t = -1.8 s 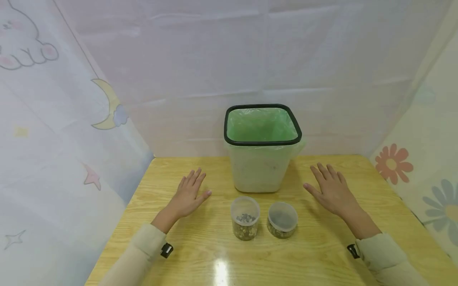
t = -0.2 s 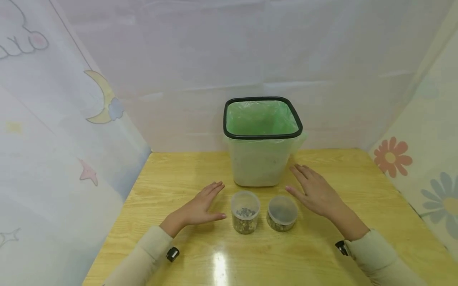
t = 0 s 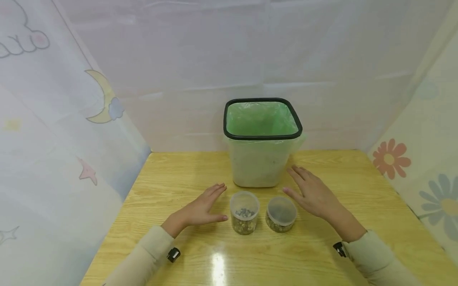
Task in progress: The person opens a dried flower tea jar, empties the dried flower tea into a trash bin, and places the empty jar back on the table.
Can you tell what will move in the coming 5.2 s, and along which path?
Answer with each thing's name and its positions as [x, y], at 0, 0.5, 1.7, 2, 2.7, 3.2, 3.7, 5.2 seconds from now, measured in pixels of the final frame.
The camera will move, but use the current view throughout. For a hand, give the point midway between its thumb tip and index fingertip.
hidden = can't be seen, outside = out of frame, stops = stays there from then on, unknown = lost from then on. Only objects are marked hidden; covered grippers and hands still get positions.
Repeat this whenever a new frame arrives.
right hand: [292, 179] [284, 180] [269, 183] [265, 186] [256, 190] [251, 193] [245, 199] [240, 206]

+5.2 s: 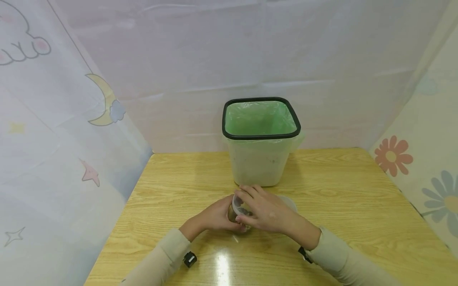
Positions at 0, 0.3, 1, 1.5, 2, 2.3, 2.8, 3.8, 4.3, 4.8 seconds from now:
translucent round jar lid: [246, 206] [247, 205] [247, 204] [247, 205] [248, 205] [249, 201] [250, 196] [249, 203] [249, 207] [250, 202]
right hand: [239, 206] [239, 206] [240, 206] [241, 207] [243, 209] [241, 203] [243, 196] [243, 203] [242, 208] [244, 204]

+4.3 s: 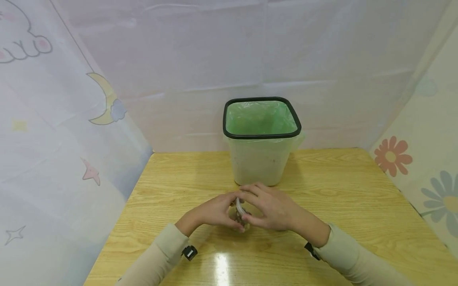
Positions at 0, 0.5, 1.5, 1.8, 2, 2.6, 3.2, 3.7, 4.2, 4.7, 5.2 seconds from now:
translucent round jar lid: [250, 206] [251, 201] [251, 198] [251, 200] [251, 201] [249, 207] [250, 201] [252, 196] [251, 197] [250, 202] [249, 203]
left hand: [252, 214] [253, 209] [251, 207] [252, 207] [252, 209] [251, 216] [251, 209] [250, 204] [250, 204] [251, 211] [251, 211]
right hand: [243, 207] [245, 203] [245, 199] [245, 202] [244, 203] [243, 211] [244, 202] [245, 197] [244, 199] [244, 204] [243, 205]

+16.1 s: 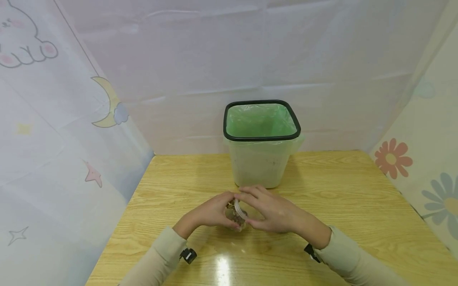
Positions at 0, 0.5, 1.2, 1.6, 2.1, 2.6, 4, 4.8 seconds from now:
translucent round jar lid: [248, 207] [248, 208] [250, 199] [251, 199] [252, 201] [252, 203] [249, 207] [250, 195]
right hand: [245, 210] [246, 211] [248, 199] [248, 199] [247, 200] [248, 203] [246, 211] [248, 191]

